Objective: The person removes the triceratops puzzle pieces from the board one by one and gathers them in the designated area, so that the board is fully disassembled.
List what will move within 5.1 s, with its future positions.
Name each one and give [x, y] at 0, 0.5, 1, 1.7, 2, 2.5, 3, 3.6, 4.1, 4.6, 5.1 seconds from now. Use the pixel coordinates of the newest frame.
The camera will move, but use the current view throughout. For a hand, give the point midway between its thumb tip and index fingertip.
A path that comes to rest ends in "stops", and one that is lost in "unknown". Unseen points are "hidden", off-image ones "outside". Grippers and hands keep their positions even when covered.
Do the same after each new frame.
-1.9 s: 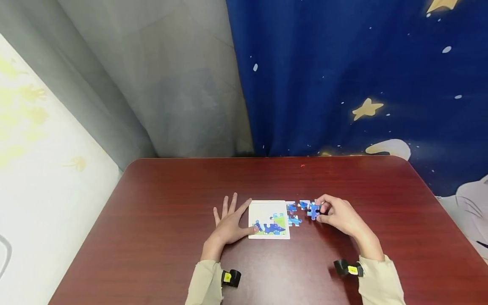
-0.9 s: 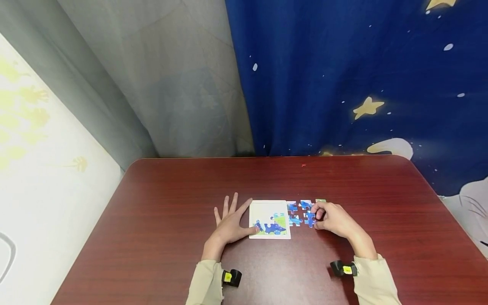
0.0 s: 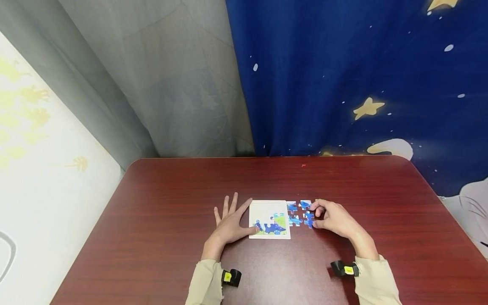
light green puzzle piece: [279, 219] [279, 219] [280, 219] [280, 219] [279, 218] [309, 207] [326, 218] stops
right hand: [309, 218] [286, 219] [278, 221] [277, 221] [277, 220] [307, 210] [326, 219] [323, 221] [314, 220] [260, 231] [257, 231]

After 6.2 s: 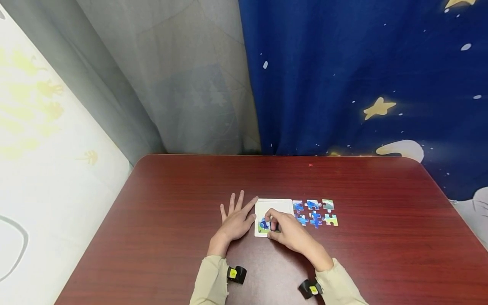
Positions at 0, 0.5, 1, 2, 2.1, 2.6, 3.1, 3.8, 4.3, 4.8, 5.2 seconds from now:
blue and green corner puzzle piece: [264, 225] [264, 226] [269, 223] [303, 233] stops
right hand: [263, 229] [263, 229] [270, 225] [303, 237] [303, 238] [303, 238] [302, 238] [302, 239] [301, 237] [285, 233] [275, 231]

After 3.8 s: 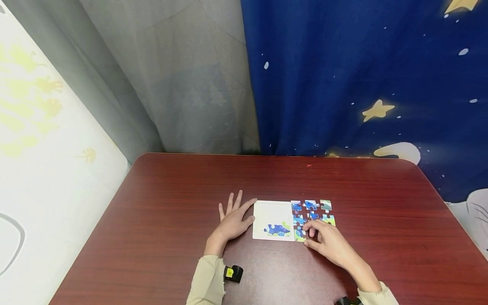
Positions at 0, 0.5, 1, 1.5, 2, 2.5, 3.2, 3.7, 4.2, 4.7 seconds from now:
blue edge puzzle piece: [273, 230] [273, 230] [273, 230] [273, 230] [273, 229] [273, 230] [290, 221] [313, 227] [316, 233] [316, 236]
right hand: [300, 239] [299, 237] [283, 233] [274, 231] [273, 231] [273, 231] [291, 223] [316, 228] [318, 234] [318, 236]

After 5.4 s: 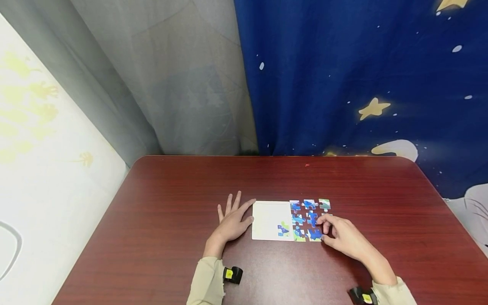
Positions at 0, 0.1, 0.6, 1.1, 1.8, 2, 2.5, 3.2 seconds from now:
green, blue and white corner puzzle piece: [283, 230] [283, 230] [283, 230] [283, 229] [286, 228] [296, 223] [326, 227] [333, 232]
right hand: [316, 233] [314, 232] [285, 232] [281, 233] [285, 230] [295, 227] [325, 231] [333, 235]

